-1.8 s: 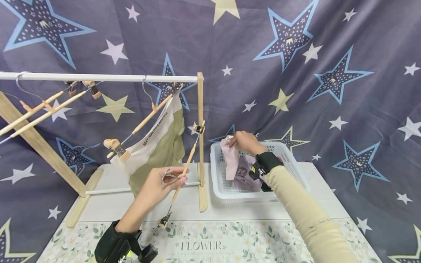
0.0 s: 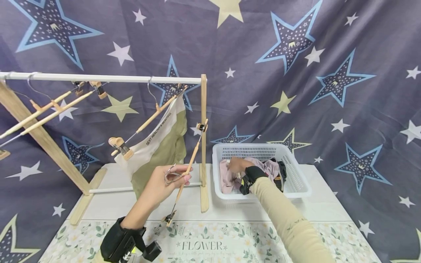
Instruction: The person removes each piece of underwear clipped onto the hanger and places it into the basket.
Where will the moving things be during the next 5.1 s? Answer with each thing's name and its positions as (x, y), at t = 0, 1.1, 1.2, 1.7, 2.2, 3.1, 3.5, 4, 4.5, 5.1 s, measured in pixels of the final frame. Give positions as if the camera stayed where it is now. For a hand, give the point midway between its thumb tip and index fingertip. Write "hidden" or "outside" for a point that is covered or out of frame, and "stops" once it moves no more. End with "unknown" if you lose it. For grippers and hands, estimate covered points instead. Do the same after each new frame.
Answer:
wooden clip hanger: (187, 172) (186, 173) (186, 173) (185, 169) (184, 159) (157, 118) (107, 77) (75, 86) (82, 124) (90, 141)
left hand: (184, 172) (182, 172) (182, 172) (180, 170) (179, 161) (156, 122) (97, 84) (66, 84) (82, 121) (85, 140)
right hand: (222, 170) (220, 169) (220, 168) (220, 157) (205, 138) (193, 133) stops

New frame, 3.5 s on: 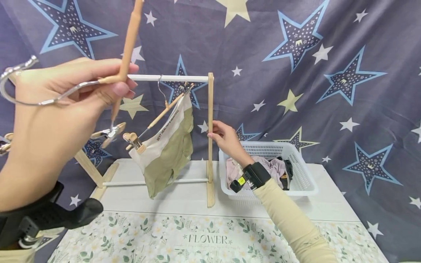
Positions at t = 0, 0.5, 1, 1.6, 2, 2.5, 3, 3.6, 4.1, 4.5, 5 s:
wooden clip hanger: (122, 76) (92, 85) (98, 120) (105, 135) (104, 130) (104, 114) (102, 101) (103, 102) (102, 105) (99, 105) (97, 106)
left hand: (113, 82) (85, 83) (98, 117) (100, 135) (99, 129) (98, 114) (97, 102) (97, 102) (94, 107) (90, 108) (90, 105)

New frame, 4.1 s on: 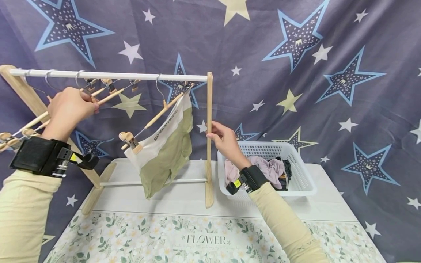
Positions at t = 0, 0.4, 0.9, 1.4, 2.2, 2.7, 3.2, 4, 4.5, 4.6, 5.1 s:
wooden clip hanger: (99, 104) (95, 104) (94, 105) (88, 110) stops
olive green underwear with white waistband: (168, 149) (168, 149) (168, 149) (168, 149) (168, 149) (168, 149) (168, 149) (169, 147) (165, 144) (164, 144) (159, 146)
left hand: (90, 106) (87, 107) (87, 104) (79, 98) (103, 69) (144, 87) (155, 99) (161, 105) (158, 104) (157, 104) (153, 106)

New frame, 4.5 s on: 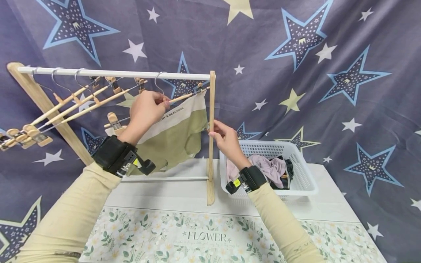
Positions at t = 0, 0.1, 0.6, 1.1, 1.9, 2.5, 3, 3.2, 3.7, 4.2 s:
wooden clip hanger: (168, 103) (167, 103) (163, 104) (159, 102) (150, 99) (149, 112) (164, 127) (170, 131) (186, 143) (194, 151)
olive green underwear with white waistband: (168, 142) (167, 142) (162, 143) (156, 143) (148, 145) (148, 161) (161, 169) (167, 174) (181, 181) (189, 185)
left hand: (161, 102) (161, 102) (157, 104) (153, 101) (146, 99) (145, 113) (159, 126) (165, 131) (180, 144) (189, 150)
right hand: (202, 127) (202, 127) (202, 126) (202, 126) (202, 126) (202, 127) (205, 127) (213, 123) (227, 124) (232, 145)

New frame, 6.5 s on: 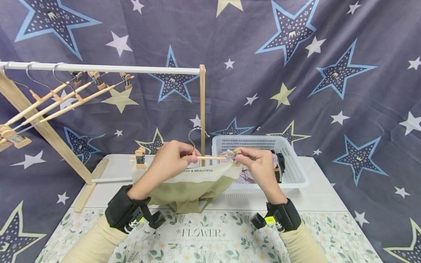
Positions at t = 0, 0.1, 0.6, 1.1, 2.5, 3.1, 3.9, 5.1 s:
wooden clip hanger: (195, 158) (195, 158) (197, 157) (199, 155) (205, 163) (208, 173) (211, 163) (212, 154)
olive green underwear with white waistband: (187, 188) (187, 189) (187, 188) (189, 187) (181, 210) (182, 212) (182, 215) (185, 217)
left hand: (190, 158) (190, 158) (192, 158) (194, 155) (198, 165) (201, 175) (206, 164) (208, 153)
right hand: (226, 153) (227, 153) (228, 153) (231, 149) (233, 144) (225, 141) (227, 131) (182, 203)

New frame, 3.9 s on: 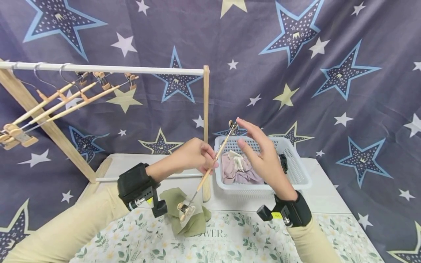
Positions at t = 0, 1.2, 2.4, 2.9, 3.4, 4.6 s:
wooden clip hanger: (214, 163) (215, 154) (216, 157) (218, 157) (219, 157) (223, 155)
left hand: (209, 164) (211, 153) (211, 161) (213, 161) (213, 161) (217, 158)
right hand: (230, 132) (185, 202) (186, 215) (185, 213) (184, 211) (187, 203)

